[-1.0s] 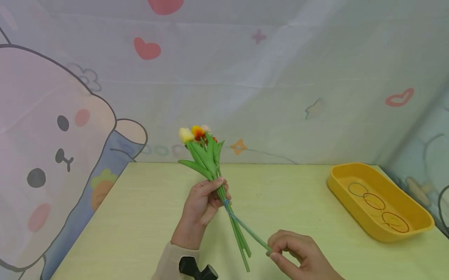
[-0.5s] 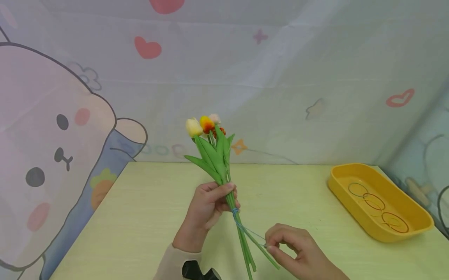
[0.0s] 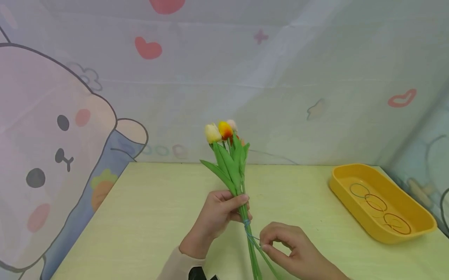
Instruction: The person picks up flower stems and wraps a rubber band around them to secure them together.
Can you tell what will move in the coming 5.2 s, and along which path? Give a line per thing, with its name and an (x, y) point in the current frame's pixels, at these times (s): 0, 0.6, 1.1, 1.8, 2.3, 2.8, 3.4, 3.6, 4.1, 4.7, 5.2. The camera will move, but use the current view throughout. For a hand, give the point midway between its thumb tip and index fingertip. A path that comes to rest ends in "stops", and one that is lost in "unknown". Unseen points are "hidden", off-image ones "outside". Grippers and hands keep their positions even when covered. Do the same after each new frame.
bunch of artificial tulips: (238, 187) (247, 199) (242, 198) (238, 201) (233, 207) (230, 209) (231, 213) (230, 213) (231, 214) (229, 216) (226, 216)
blue rubber band: (250, 233) (253, 239) (252, 238) (245, 240) (236, 244) (232, 244) (232, 246) (231, 245) (232, 245) (230, 246) (227, 247)
left hand: (246, 197) (254, 209) (251, 208) (247, 209) (240, 214) (236, 216) (236, 219) (236, 220) (236, 220) (234, 221) (231, 222)
right hand: (259, 241) (257, 239) (256, 243) (273, 236) (314, 215) (351, 202) (361, 206) (360, 209) (358, 212) stops

